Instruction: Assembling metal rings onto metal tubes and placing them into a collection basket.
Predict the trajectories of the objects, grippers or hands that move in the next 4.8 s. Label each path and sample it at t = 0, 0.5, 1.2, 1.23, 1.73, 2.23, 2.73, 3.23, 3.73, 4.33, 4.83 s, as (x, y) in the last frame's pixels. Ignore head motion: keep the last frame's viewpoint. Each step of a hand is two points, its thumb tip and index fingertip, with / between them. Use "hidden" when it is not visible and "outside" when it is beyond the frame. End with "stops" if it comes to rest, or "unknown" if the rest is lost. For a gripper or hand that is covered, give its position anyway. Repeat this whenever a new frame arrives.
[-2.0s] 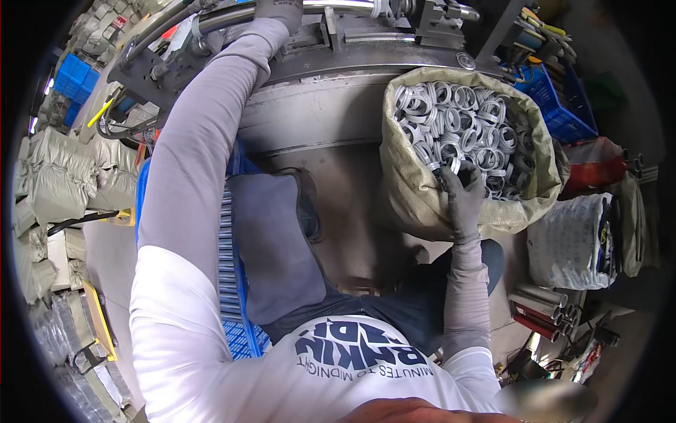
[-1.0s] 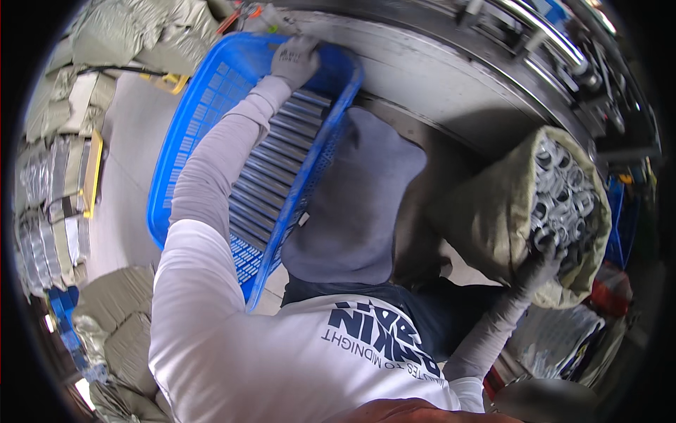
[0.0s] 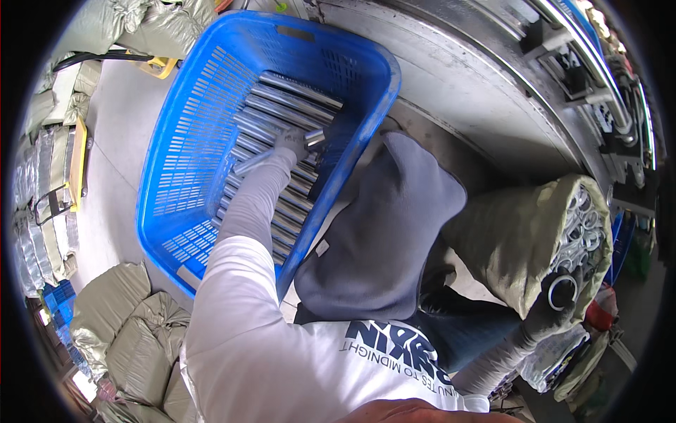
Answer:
shiny steel tube: (278, 152) (290, 103) (440, 250) (439, 250) (433, 251) (543, 202) (467, 252) (467, 250) (465, 252) (464, 252) (475, 256)
light gray ring: (562, 293) (538, 309) (513, 304) (513, 305) (532, 301) (551, 296) (398, 272) (393, 265) (392, 266) (397, 262) (389, 261)
light gray ring: hidden hidden hidden hidden hidden hidden (567, 239) (531, 282) (529, 283) (529, 289) (534, 280)
left hand: (304, 148)/(299, 136) (305, 127)/(304, 91) (460, 272)/(477, 259) (460, 271)/(476, 259) (460, 274)/(478, 262) (534, 220)/(554, 180) (463, 266)/(496, 246) (461, 266)/(494, 245) (459, 267)/(494, 248) (461, 269)/(493, 250) (449, 263)/(491, 238)
right hand: (571, 306)/(576, 273) (549, 289)/(538, 260) (518, 286)/(507, 268) (519, 286)/(508, 268) (504, 265)/(503, 254) (552, 270)/(564, 254) (562, 238)/(574, 232) (538, 295)/(542, 267) (536, 287)/(533, 265) (541, 293)/(538, 267) (540, 283)/(547, 264)

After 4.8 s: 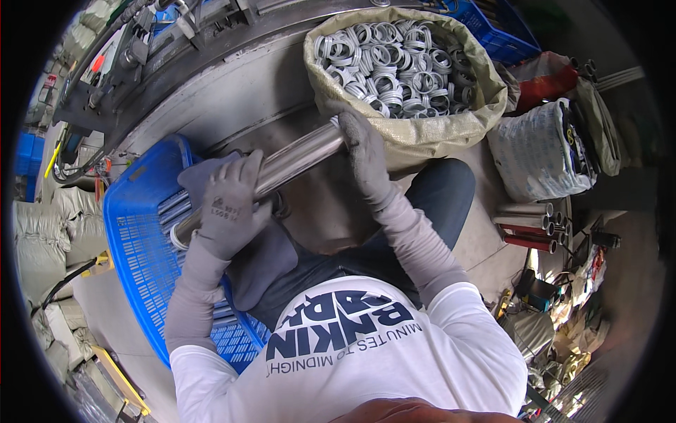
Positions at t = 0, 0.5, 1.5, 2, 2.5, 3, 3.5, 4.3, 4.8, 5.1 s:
shiny steel tube: (261, 179) (200, 47) (206, 2) (206, 2) hidden hidden hidden hidden hidden hidden
shiny steel tube: hidden hidden hidden hidden (220, 266) (209, 215) (250, 201) (243, 178) (121, 113) (238, 167)
light gray ring: (177, 237) (114, 117) (143, 46) hidden hidden hidden hidden hidden hidden hidden
light gray ring: (339, 129) outside hidden hidden hidden hidden hidden hidden hidden hidden
light gray ring: hidden hidden (410, 96) (430, 89) (353, 128) (326, 153) (332, 166) (277, 162) (229, 161) (201, 203)
left hand: (260, 201)/(256, 156) (206, 54)/(209, 19) (200, 80)/(199, 55) (208, 265)/(204, 259) (220, 260)/(216, 257) (231, 214)/(214, 187) (286, 200)/(277, 176) (291, 210)/(278, 179) (116, 121)/(97, 97) (249, 183)/(233, 143)
right hand: (344, 123)/(335, 106) (417, 76)/(428, 66) (430, 88)/(406, 83) (429, 79)/(427, 65) (340, 123)/(334, 113) (333, 125)/(307, 137) (333, 147)/(314, 151) (333, 149)/(330, 133) (343, 40)/(356, 26) (329, 53)/(330, 31)

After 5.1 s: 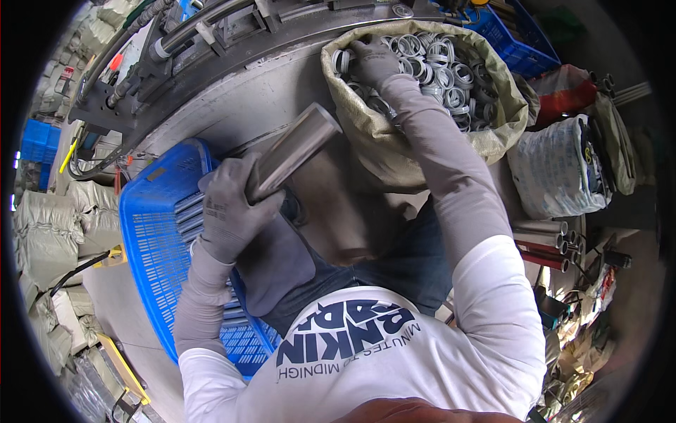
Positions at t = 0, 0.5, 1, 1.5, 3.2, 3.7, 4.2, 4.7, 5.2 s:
shiny steel tube: (259, 180) (271, 194) (273, 195) (276, 202) (259, 210) (241, 127) (207, 5) (217, 5) (228, 6)
light gray ring: (227, 205) (192, 257) (194, 257) (196, 253) (189, 267) (155, 173) (150, 128) (150, 90) (153, 58)
light gray ring: hidden hidden hidden (367, 152) (321, 170) (334, 93) hidden hidden hidden
light gray ring: hidden hidden hidden hidden hidden (430, 113) (427, 116) (427, 116) (415, 115)
left hand: (269, 196)/(254, 156) (281, 208)/(271, 166) (290, 208)/(277, 169) (291, 217)/(281, 176) (257, 233)/(253, 192) (246, 137)/(245, 99) (223, 5)/outside (227, 12)/outside (205, 253)/(196, 242)
right hand: (350, 66)/(351, 43) (432, 122)/(420, 101) (415, 119)/(419, 112) (376, 157)/(365, 123) (405, 110)/(407, 95) (448, 106)/(428, 93) (446, 111)/(427, 100) (443, 106)/(431, 102) (419, 111)/(413, 91)

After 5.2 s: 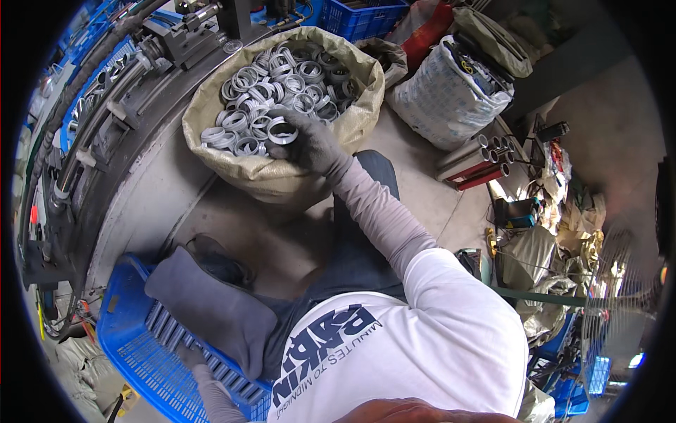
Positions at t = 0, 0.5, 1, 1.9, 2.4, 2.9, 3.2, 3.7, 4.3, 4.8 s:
shiny steel tube: hidden hidden hidden (240, 369) (189, 306) (206, 289) (206, 288) (204, 292) (174, 239) (183, 254)
light gray ring: (282, 131) (256, 173) (257, 183) (289, 158) (251, 205) (246, 222) (247, 224) hidden hidden (153, 343)
left hand: (192, 344)/(180, 340) (254, 330)/(243, 323) (284, 271)/(276, 260) (244, 360)/(238, 356) (208, 292)/(183, 266) (232, 268)/(215, 254) (234, 269)/(217, 249) (239, 268)/(219, 249) (211, 274)/(188, 256) (193, 266)/(168, 242)
right hand: (283, 126)/(272, 111) (246, 176)/(239, 159) (257, 177)/(242, 174) (293, 151)/(279, 149) (243, 183)/(230, 202) (239, 216)/(228, 215) (237, 212)/(227, 216) (235, 213)/(227, 219) (255, 181)/(251, 159) (300, 134)/(291, 120)

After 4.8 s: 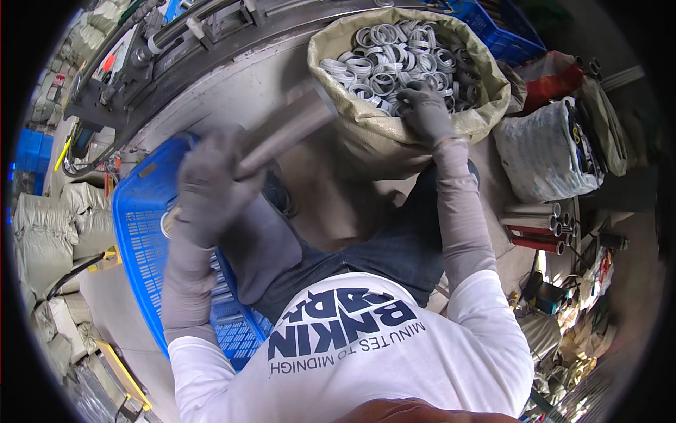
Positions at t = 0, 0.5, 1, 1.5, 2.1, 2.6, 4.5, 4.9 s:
shiny steel tube: (251, 153) (271, 188) (269, 187) (267, 188) (257, 184) (208, 10) hidden hidden
shiny steel tube: hidden hidden hidden hidden hidden hidden (234, 307) (176, 220)
light gray ring: (169, 223) (186, 232) (185, 232) (185, 233) (141, 127) (129, 65) hidden hidden
light gray ring: hidden hidden (341, 132) (350, 149) (329, 137) outside hidden hidden
light gray ring: hidden hidden hidden hidden hidden (405, 83) (363, 121) (327, 145)
left hand: (255, 170)/(242, 135) (285, 196)/(279, 161) (284, 191)/(275, 167) (285, 191)/(276, 170) (250, 206)/(247, 166) (218, 16)/outside (240, 293)/(237, 286) (196, 218)/(176, 193)
right hand: (408, 107)/(405, 91) (392, 91)/(395, 81) (346, 127)/(333, 114) (341, 139)/(328, 135) (368, 101)/(374, 86) (405, 91)/(407, 71) (354, 134)/(357, 105) (329, 128)/(309, 130)

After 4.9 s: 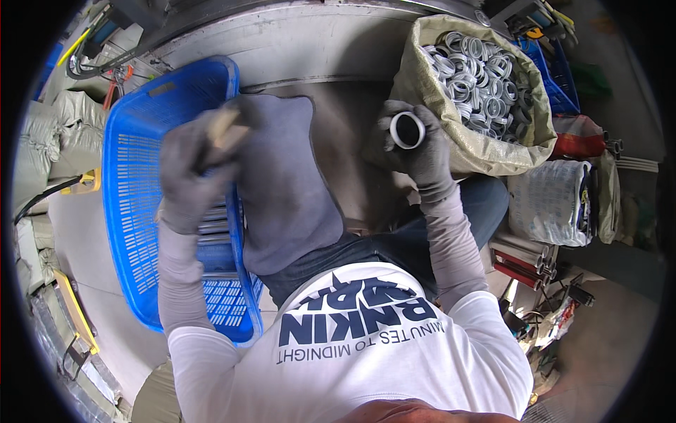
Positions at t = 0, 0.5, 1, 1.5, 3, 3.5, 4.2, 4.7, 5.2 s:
shiny steel tube: (205, 157) (308, 163) (306, 167) (310, 83) (342, 144) (343, 148) (341, 147) (342, 147) (331, 143)
light gray ring: (407, 130) (401, 147) (420, 137) (442, 125) (226, 182) (228, 180) (227, 179) (226, 176) hidden
light gray ring: hidden hidden hidden hidden (448, 132) (448, 114) (443, 134) (429, 127) (417, 121)
left hand: (231, 161)/(217, 122) (357, 174)/(364, 129) (357, 173)/(369, 130) (257, 78)/(271, 34) (348, 160)/(351, 123) (351, 162)/(354, 126) (350, 160)/(353, 129) (349, 161)/(354, 127) (317, 165)/(328, 118)
right hand: (417, 115)/(391, 107) (408, 132)/(386, 125) (389, 129)/(375, 127) (428, 113)/(431, 92) (456, 149)/(448, 104) (453, 131)/(445, 111) (456, 126)/(427, 109) (445, 121)/(424, 111) (448, 97)/(450, 88)

